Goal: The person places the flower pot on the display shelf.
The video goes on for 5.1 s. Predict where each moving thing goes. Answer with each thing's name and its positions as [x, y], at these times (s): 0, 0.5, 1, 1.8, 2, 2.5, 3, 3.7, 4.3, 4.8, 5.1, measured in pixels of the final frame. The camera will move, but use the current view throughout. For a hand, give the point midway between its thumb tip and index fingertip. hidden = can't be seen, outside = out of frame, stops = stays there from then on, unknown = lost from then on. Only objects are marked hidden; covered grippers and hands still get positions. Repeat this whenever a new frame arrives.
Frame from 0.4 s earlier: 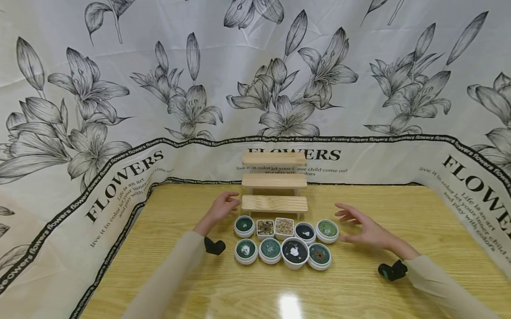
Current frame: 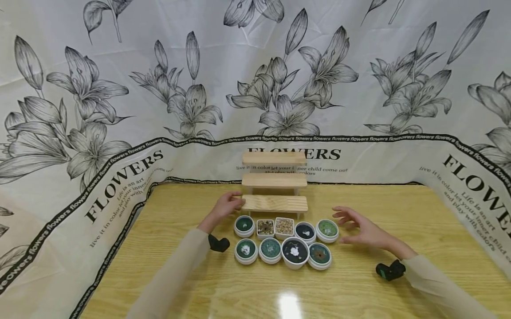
white round pot with light green top: [327, 230] [327, 230] [327, 230] [328, 230] [328, 230] [328, 228] [329, 223] [327, 212] [315, 199] [302, 190] [296, 186]
right hand: [342, 223] [338, 225] [335, 228] [334, 230] [333, 229] [335, 228] [335, 222] [335, 211] [321, 198] [310, 190] [303, 186]

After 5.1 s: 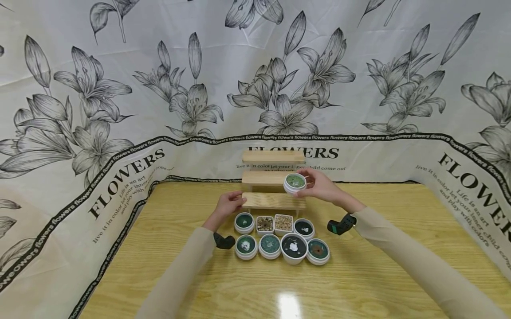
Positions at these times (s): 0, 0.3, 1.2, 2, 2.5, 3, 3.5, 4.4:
white round pot with light green top: [295, 183] [289, 178] [271, 167] [259, 156] [258, 153] [256, 151] stops
right hand: [302, 183] [295, 179] [279, 168] [266, 157] [264, 152] stops

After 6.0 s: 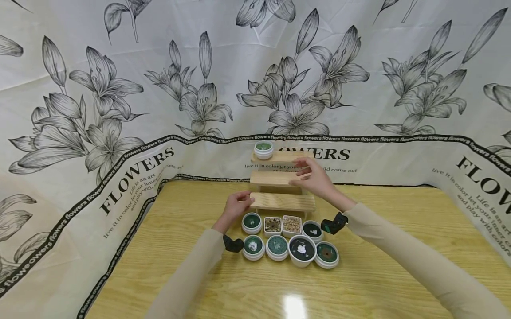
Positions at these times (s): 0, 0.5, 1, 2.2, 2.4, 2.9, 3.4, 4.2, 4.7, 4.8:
white round pot with teal top and brown spot: [327, 255] [327, 255] [327, 255] [327, 255] [327, 255] [327, 255] [327, 255] [328, 255] [335, 249] [335, 248]
right hand: [299, 170] [314, 183] [322, 199] [335, 238] [336, 242] [335, 247] [332, 253] [332, 254] [339, 248] [340, 246]

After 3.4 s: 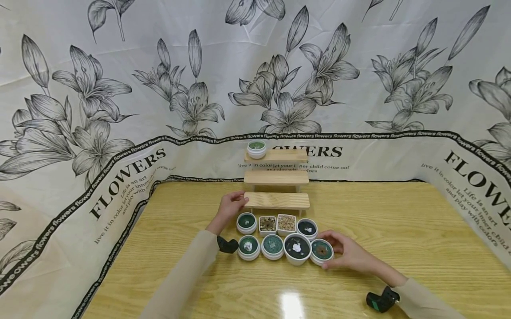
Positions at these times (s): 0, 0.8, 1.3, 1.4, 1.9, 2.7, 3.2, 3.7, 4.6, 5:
white round pot with teal top and brown spot: [322, 252] [322, 252] [329, 245] [329, 245] [329, 231] [314, 210] [308, 194] [305, 177] [288, 153] [282, 152]
right hand: [326, 250] [326, 251] [333, 245] [334, 243] [333, 229] [319, 208] [314, 192] [311, 175] [294, 151] [288, 151]

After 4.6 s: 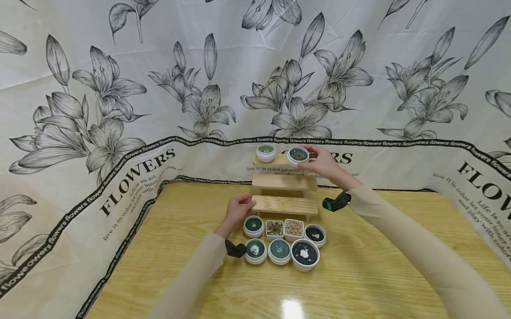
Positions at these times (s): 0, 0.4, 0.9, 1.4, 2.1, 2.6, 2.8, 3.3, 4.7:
white round pot with teal top and brown spot: [298, 157] [291, 156] [288, 155] stops
right hand: [304, 156] [298, 155] [295, 155] [294, 154] [295, 152] [298, 154] [301, 154] [309, 158] [327, 204]

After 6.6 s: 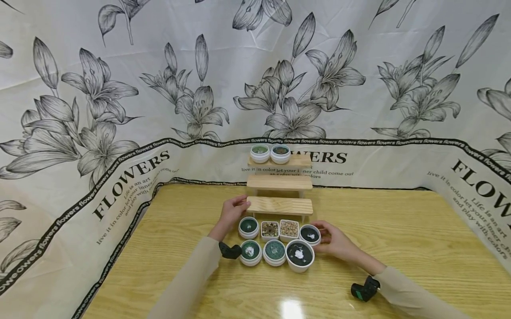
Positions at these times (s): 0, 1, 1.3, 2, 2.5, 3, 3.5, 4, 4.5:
small white round pot with black top: [310, 236] [318, 238] [324, 236] [334, 221] [333, 206] [324, 189] [314, 174] [311, 162] [306, 157]
right hand: [317, 236] [324, 238] [330, 236] [340, 220] [340, 206] [330, 189] [321, 174] [317, 162] [312, 157]

